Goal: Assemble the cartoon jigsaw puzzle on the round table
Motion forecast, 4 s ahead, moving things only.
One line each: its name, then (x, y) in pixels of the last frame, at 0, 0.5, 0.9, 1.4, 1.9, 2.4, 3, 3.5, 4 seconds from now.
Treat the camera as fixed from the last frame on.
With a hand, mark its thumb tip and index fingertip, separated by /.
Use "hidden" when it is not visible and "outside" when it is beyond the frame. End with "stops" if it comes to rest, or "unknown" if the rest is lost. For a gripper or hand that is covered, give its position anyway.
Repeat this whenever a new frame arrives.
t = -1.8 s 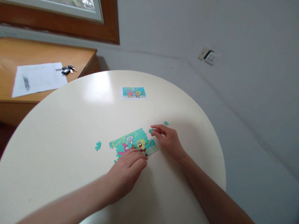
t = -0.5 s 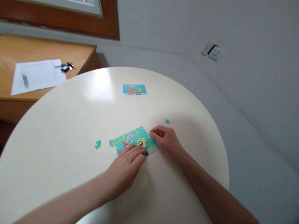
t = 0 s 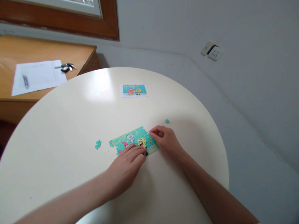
turquoise puzzle piece: (150, 135) (150, 135) (150, 135) (150, 135) hidden hidden hidden (139, 149) (140, 146)
left hand: (137, 160)/(144, 163) (137, 160)/(144, 163) (137, 160)/(144, 163) (138, 160)/(144, 163) (138, 153)/(140, 159) (140, 152)/(144, 154) (136, 151)/(139, 155) (136, 151)/(139, 150) (135, 149)/(137, 149)
right hand: (150, 133)/(148, 135) (151, 133)/(149, 135) (150, 134)/(150, 136) (151, 134)/(151, 136) (153, 130)/(151, 132) (146, 138)/(142, 139) (140, 150)/(135, 146) (139, 150)/(135, 144) (140, 148)/(135, 141)

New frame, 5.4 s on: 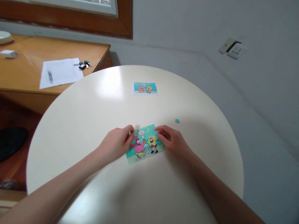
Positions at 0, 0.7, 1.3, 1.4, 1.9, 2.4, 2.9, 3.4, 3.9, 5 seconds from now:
cartoon jigsaw puzzle: (143, 142) (154, 139) stops
turquoise puzzle piece: hidden (152, 137) (148, 143) (148, 144) (137, 136) stops
left hand: (132, 135)/(133, 138) (142, 142)/(148, 139) (145, 146)/(151, 141) (145, 146)/(150, 142) (137, 139)/(136, 136) (136, 140)/(135, 138) (135, 139)/(135, 137) (135, 139)/(135, 136) (136, 139)/(135, 136) (136, 139)/(137, 137)
right hand: (157, 135)/(153, 132) (154, 138)/(153, 135) (149, 147)/(149, 133) (149, 147)/(149, 132) (152, 139)/(151, 129) (153, 139)/(148, 133) (152, 140)/(147, 135) stops

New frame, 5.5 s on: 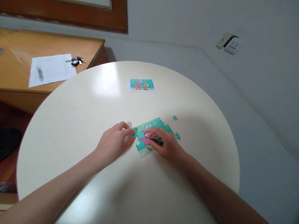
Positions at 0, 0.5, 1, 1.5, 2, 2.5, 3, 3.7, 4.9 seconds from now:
left hand: (132, 137)/(134, 136) (132, 136)/(134, 135) (131, 136)/(133, 137) (129, 138)/(133, 138) (125, 141)/(134, 136) (122, 143)/(133, 139) (122, 143)/(133, 139) (140, 144)/(142, 134) (144, 154)/(149, 135)
right hand: (148, 139)/(144, 134) (149, 139)/(144, 134) (148, 139)/(144, 134) (148, 139)/(143, 134) (147, 140)/(143, 134) (147, 140)/(142, 134) (149, 138)/(144, 133) (179, 117)/(174, 113) (176, 119)/(174, 116)

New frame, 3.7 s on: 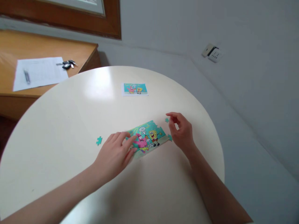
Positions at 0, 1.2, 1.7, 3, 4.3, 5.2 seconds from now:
turquoise corner puzzle piece: (167, 120) (166, 120) (166, 120) (167, 121) (158, 120) (156, 120)
left hand: (134, 147)/(136, 137) (138, 156)/(143, 138) (138, 157)/(142, 140) (135, 151)/(138, 143) (136, 152)/(141, 150) (136, 152)/(141, 150)
right hand: (170, 119)/(166, 116) (169, 122)/(167, 118) (169, 122)/(165, 118) (166, 122)/(166, 121) (159, 122)/(155, 121) (158, 124)/(152, 122)

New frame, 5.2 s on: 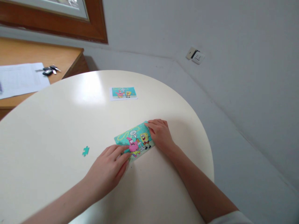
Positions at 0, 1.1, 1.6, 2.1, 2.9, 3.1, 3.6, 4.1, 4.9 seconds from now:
turquoise puzzle piece: (161, 139) (161, 139) (161, 139) (161, 139) (161, 138) (162, 134) (151, 124) (150, 128) (150, 128)
left hand: (126, 159)/(132, 156) (126, 158)/(132, 155) (124, 159)/(131, 156) (125, 158)/(131, 156) (125, 159)/(130, 156) (124, 159)/(130, 155) (124, 159)/(131, 146) stops
right hand: (149, 127)/(143, 125) (149, 129)/(142, 126) (149, 128)/(142, 125) (161, 128)/(159, 130) (164, 141)/(163, 138) (163, 137)/(164, 136) (153, 125)/(151, 124) (150, 127)/(148, 126) (150, 127)/(149, 128)

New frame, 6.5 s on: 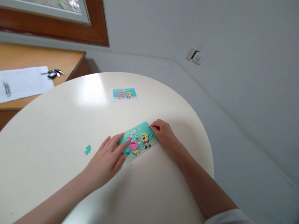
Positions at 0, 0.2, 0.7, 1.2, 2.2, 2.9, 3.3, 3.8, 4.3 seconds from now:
turquoise puzzle piece: (88, 150) (88, 150) (88, 150) (87, 147) (111, 140) (120, 147) stops
left hand: (124, 153)/(130, 142) (109, 138)/(110, 139) (86, 151)/(89, 144) (87, 150)/(86, 148) (113, 143)/(114, 140) (121, 148)/(120, 150) (122, 148)/(121, 150) stops

